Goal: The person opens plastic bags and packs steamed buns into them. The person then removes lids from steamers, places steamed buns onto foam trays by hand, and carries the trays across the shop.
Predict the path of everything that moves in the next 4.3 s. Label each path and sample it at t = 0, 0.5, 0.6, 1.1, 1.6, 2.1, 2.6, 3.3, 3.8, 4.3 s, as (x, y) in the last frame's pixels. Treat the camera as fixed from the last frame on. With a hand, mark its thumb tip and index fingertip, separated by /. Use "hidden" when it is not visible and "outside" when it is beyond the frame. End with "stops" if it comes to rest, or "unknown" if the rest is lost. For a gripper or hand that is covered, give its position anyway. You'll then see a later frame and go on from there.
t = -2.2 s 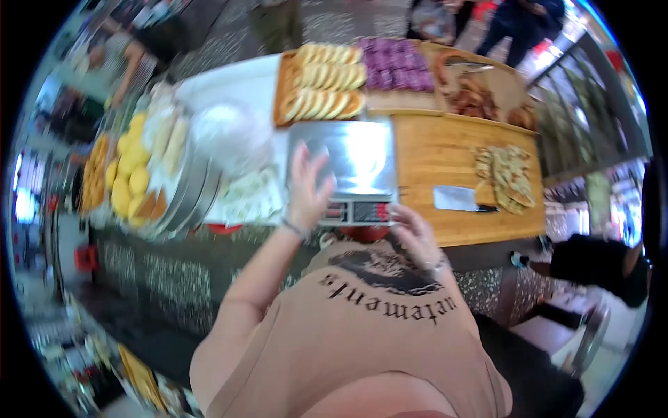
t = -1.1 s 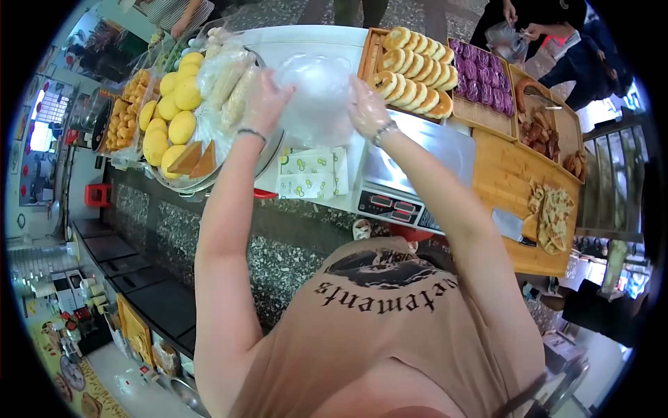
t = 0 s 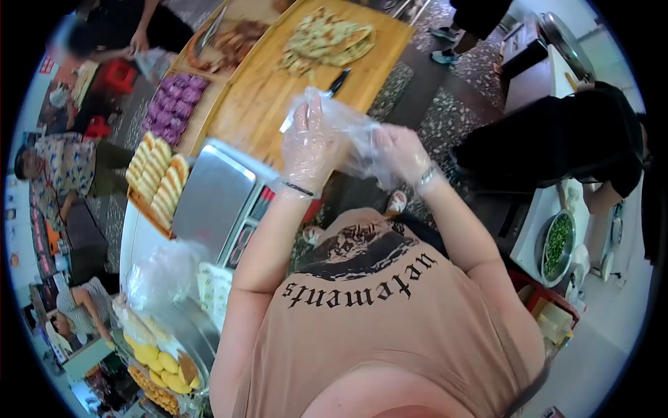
clear plastic bag: (350, 136) (472, 79) (477, 68) (481, 2) (472, 1) (472, 3) (455, 5) (413, 4) (431, 11) (425, 5)
left hand: (332, 138)/(314, 99) (449, 63)/(449, 59) (472, 52)/(469, 47) outside outside/(454, 0) (465, 5)/(463, 7) outside (424, 17)/(416, 16) (434, 17)/(418, 13) (439, 14)/(423, 11)
right hand: (376, 135)/(373, 149) (503, 98)/(499, 102) (497, 74)/(492, 76) (509, 1)/outside outside outside (447, 3)/(437, 0) outside (434, 3)/(428, 5) outside

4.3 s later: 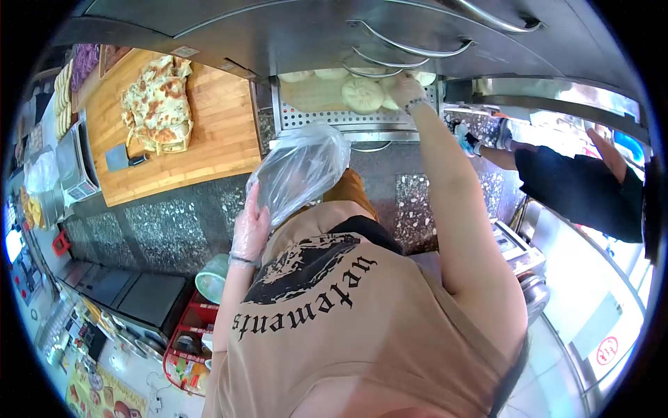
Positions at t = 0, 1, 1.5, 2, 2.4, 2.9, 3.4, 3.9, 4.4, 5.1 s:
clear plastic bag: (301, 169) (233, 134) (211, 142) (199, 149) (189, 156) (184, 160) (182, 161) (177, 164) (179, 164) (187, 157)
white steamed bun: (394, 95) (244, 155) (208, 137) (189, 145) (188, 145) (180, 155) (171, 166) (172, 166) (176, 163) (184, 159)
steel steamer drawer: (357, 110) (357, 110) (357, 110) (357, 110) (355, 90) (362, 81) stops
left hand: (265, 211)/(255, 183) (204, 176)/(184, 134) (186, 177)/(184, 176) (163, 170)/(166, 161) (161, 184)/(164, 177) (163, 183)/(162, 181) (158, 174)/(157, 175) (154, 174)/(149, 174) (154, 179)/(151, 178) (148, 171)/(146, 171)
right hand: (392, 84)/(395, 77) (250, 138)/(236, 135) (243, 128)/(243, 121) (293, 145)/(302, 137) (336, 103)/(337, 100) (317, 84)/(351, 58) (185, 173)/(177, 161) (236, 128)/(300, 54) (255, 107)/(358, 6) (614, 306)/(632, 297)

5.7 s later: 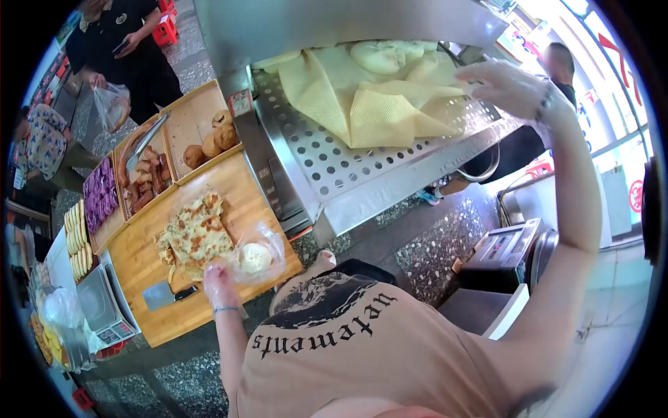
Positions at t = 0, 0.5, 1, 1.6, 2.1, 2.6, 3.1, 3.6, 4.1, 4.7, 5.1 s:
clear plastic bag: (255, 256) (252, 256) (257, 258) (250, 259) (235, 270) (240, 265) (241, 269) (244, 272) (129, 356) (101, 348) (87, 343)
white steamed bun: (255, 257) (258, 254) (256, 257) (242, 265) (231, 268) (239, 262) (242, 263) hidden hidden hidden hidden
white steamed bun: (378, 55) (378, 55) (382, 69) (286, 175) (234, 246) (232, 278) (234, 280) hidden hidden hidden hidden
steel steamer drawer: (381, 136) (381, 136) (381, 136) (381, 136) (381, 136) (381, 136) (372, 109) (381, 119) (381, 119) (381, 119) hidden
left hand: (217, 268)/(215, 267) (219, 276)/(218, 274) (223, 277)/(223, 276) (220, 278)/(225, 280) (214, 277)/(218, 266) (213, 278)/(216, 267) (219, 279)/(220, 268) (203, 296)/(213, 296) (123, 373)/(124, 367) (103, 349)/(101, 345) (87, 337)/(85, 336)
right hand: (480, 89)/(466, 71) (416, 80)/(403, 53) (386, 80)/(385, 55) (512, 63)/(502, 53) (233, 249)/(235, 237) (408, 239)/(426, 220) (300, 150)/(332, 109) (278, 233)/(275, 230) (136, 330)/(140, 332) (108, 350)/(107, 346) (81, 337)/(87, 340)

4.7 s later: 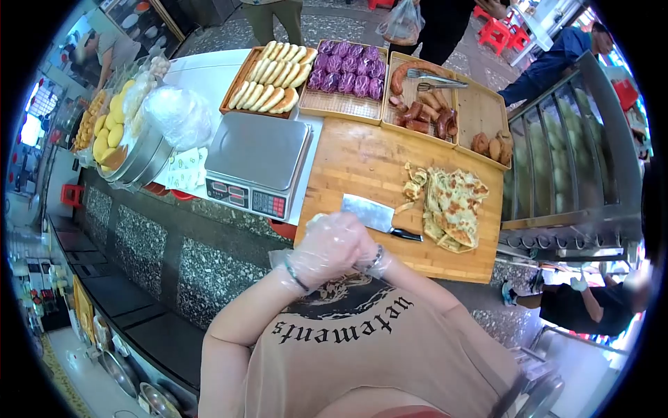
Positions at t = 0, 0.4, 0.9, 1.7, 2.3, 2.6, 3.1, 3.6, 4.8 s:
clear plastic bag: (334, 234) (281, 202) (214, 120) (297, 131) (362, 150) (358, 156) (349, 162) (263, 150) (221, 134)
left hand: (353, 242)/(356, 235) (279, 192)/(276, 187) (212, 151)/(217, 131) (285, 138)/(293, 142) (357, 160)/(358, 160) (346, 151)/(345, 159) (339, 146)/(342, 158) (263, 129)/(276, 138) (218, 117)/(223, 127)
right hand: (324, 240)/(321, 232) (277, 186)/(274, 196) (217, 127)/(213, 142) (277, 131)/(271, 135) (350, 159)/(347, 148) (353, 157)/(354, 147) (345, 172)/(345, 177) (273, 145)/(269, 151) (234, 128)/(235, 133)

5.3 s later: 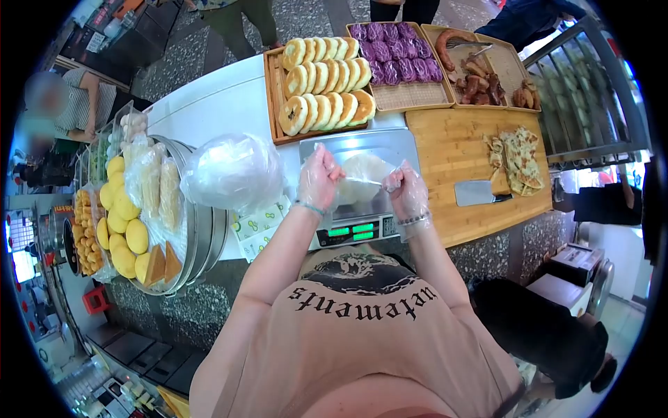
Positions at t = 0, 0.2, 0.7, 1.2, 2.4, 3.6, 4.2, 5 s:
clear plastic bag: (360, 178) (374, 185) (375, 176) (453, 175) (442, 118) (449, 114) stops
clear plastic bag: hidden hidden hidden hidden hidden hidden (156, 159) (427, 256)
left hand: (319, 145)/(325, 163) (373, 183)/(368, 188) (418, 184)/(410, 204) (452, 192)/(459, 184) (386, 240)/(392, 232) (272, 270)/(281, 266) (122, 181)/(123, 169) (407, 270)/(422, 249)
right hand: (407, 162)/(401, 178) (404, 166)/(401, 178) (395, 212)/(397, 198) (466, 174)/(461, 170) (453, 101)/(444, 105) (313, 282)/(323, 245) (439, 312)/(455, 289) (419, 280)/(421, 278)

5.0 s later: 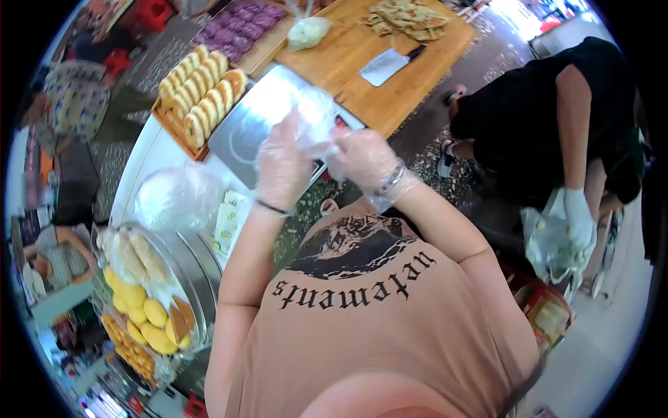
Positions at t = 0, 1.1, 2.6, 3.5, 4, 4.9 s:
clear plastic bag: (315, 123) (452, 18) outside outside outside outside
left hand: (309, 151)/(301, 121) (421, 35)/(409, 30) outside outside outside outside
right hand: (331, 151)/(337, 149) outside outside outside outside unknown

